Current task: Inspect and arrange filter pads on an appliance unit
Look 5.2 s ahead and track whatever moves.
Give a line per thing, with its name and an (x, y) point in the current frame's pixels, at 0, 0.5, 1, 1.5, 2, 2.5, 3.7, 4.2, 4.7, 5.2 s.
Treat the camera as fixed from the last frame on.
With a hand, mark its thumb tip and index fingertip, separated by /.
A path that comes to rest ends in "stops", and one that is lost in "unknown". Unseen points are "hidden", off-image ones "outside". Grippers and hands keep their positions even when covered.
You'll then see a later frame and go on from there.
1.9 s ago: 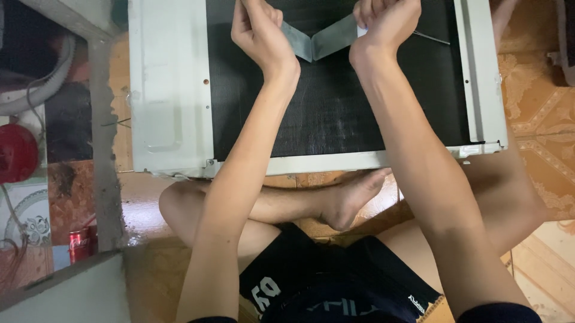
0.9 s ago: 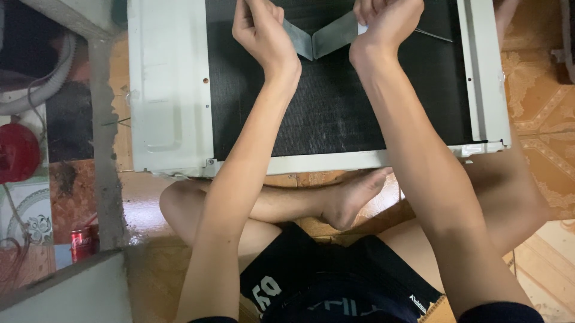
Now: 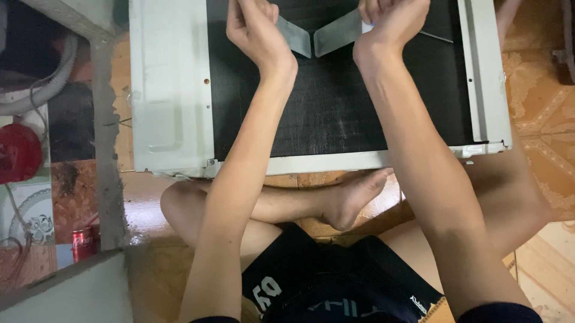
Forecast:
left hand: outside/(261, 16) outside/(264, 17) outside/(262, 15) outside/(264, 10) outside/(265, 14) outside/(262, 16) outside/(251, 2) outside/(270, 0) outside/(303, 3) outside/(287, 12)
right hand: outside/(397, 10) outside/(391, 8) outside/(389, 4) outside/(393, 5) outside/(396, 6) outside/(394, 15) outside/(400, 5) outside outside/(323, 1) outside

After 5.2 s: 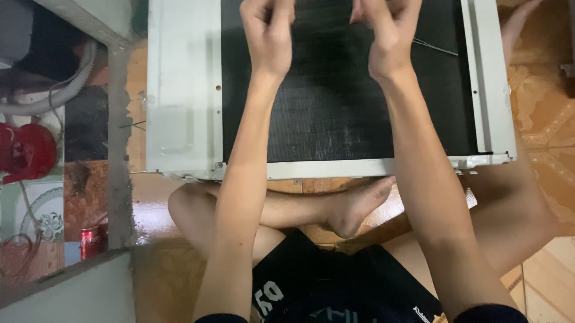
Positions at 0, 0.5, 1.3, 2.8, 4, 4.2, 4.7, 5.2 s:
left hand: outside/(296, 25) outside/(289, 33) outside/(292, 31) outside/(292, 39) outside/(308, 35) outside/(309, 37) outside/(309, 37) outside/(303, 38)
right hand: outside outside outside/(362, 4) outside/(385, 19) outside/(362, 14) outside/(361, 18) outside/(363, 19) outside/(361, 25)

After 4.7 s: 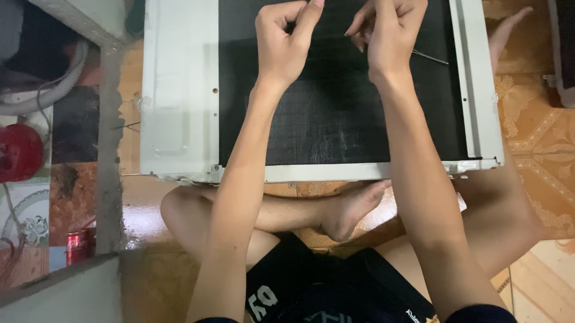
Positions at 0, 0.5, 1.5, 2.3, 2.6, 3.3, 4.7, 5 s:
left hand: (316, 3)/(309, 44) (315, 4)/(303, 45) (320, 7)/(310, 46) (320, 6)/(312, 46) (323, 4)/(308, 46) (316, 5)/(307, 42) (303, 3)/(308, 33) (306, 5)/(305, 38)
right hand: outside/(361, 28) outside/(358, 35) outside/(354, 30) outside/(355, 28) outside/(353, 31) outside/(361, 11) outside/(371, 20) outside/(370, 23)

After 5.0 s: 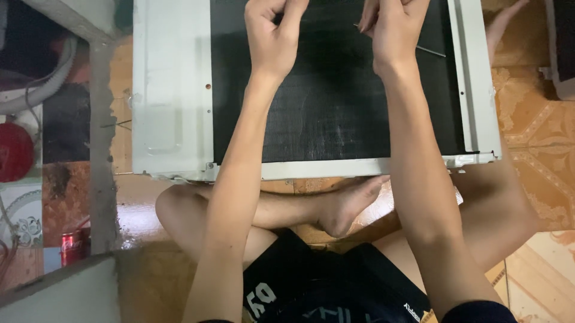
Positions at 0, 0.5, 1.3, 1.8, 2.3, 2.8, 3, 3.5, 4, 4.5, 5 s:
worn gray metal plate: hidden hidden hidden hidden hidden hidden hidden (287, 45) (276, 34) (283, 35) (286, 38)
gray metal plate with white and blue label: hidden hidden hidden hidden hidden hidden hidden (376, 34) (372, 26) (360, 35) (361, 36)
left hand: outside/(300, 30) outside/(303, 31) outside/(301, 31) outside/(301, 30) outside/(298, 31) outside/(297, 30) outside/(297, 27) outside/(284, 22) outside/(216, 22) outside/(222, 20) outside/(229, 20)
right hand: outside/(367, 13) outside/(366, 16) outside/(366, 13) outside/(373, 8) outside/(370, 5) outside/(372, 14) outside/(377, 13) outside/(408, 7) outside outside outside/(427, 2)

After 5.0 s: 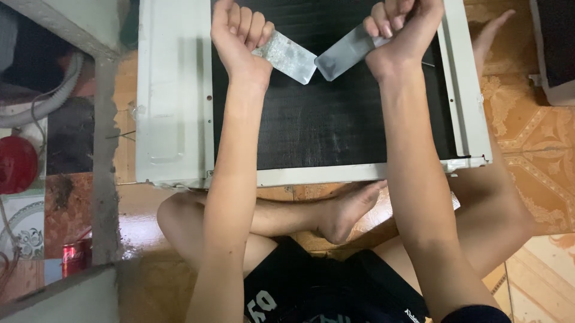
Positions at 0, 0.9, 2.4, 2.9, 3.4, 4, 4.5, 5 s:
worn gray metal plate: (281, 52) (275, 45) (272, 45) (282, 57) (279, 53) (280, 56) (278, 73) (265, 54)
gray metal plate with white and blue label: (352, 48) (353, 43) (352, 40) (377, 37) outside (491, 91) (484, 92) (527, 54)
left hand: (227, 1)/(228, 37) (209, 2)/(217, 37) (204, 0)/(219, 38) (223, 10)/(228, 45) (225, 0)/(226, 40) (224, 3)/(225, 42) (227, 18)/(227, 56) outside/(206, 39)
right hand: outside/(411, 17) outside/(414, 22) outside/(421, 23) outside/(435, 6) outside (494, 101)/(488, 94) (490, 91)/(480, 97) (541, 62)/(536, 60)

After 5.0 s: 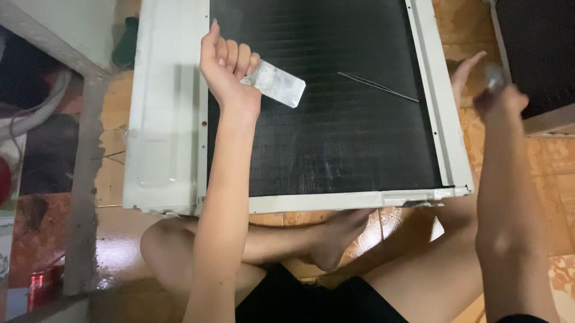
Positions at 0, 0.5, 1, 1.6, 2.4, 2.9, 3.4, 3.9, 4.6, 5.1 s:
worn gray metal plate: (269, 80) (263, 54) (266, 57) (283, 34) (257, 33) (255, 34) (259, 35) (263, 36) stops
gray metal plate with white and blue label: (495, 81) (385, 11) (310, 36) (346, 21) (336, 25) (349, 35) (349, 36) (347, 39) (347, 39) (361, 35)
left hand: (211, 30)/(215, 67) (222, 64)/(228, 57) (223, 38)/(220, 10) (292, 47)/(294, 52) (268, 34)/(268, 29) (258, 30)/(263, 3) (267, 33)/(269, 6) (274, 35)/(274, 8) (277, 38)/(277, 13) (279, 41)/(278, 21)
right hand: (508, 87)/(503, 85) (384, 17)/(379, 7) (316, 40)/(315, 54) (346, 28)/(332, 28) (331, 37)/(363, 3) (341, 31)/(334, 31) (324, 42)/(330, 37) (319, 45)/(327, 42) (321, 45)/(327, 40) (341, 35)/(340, 36)

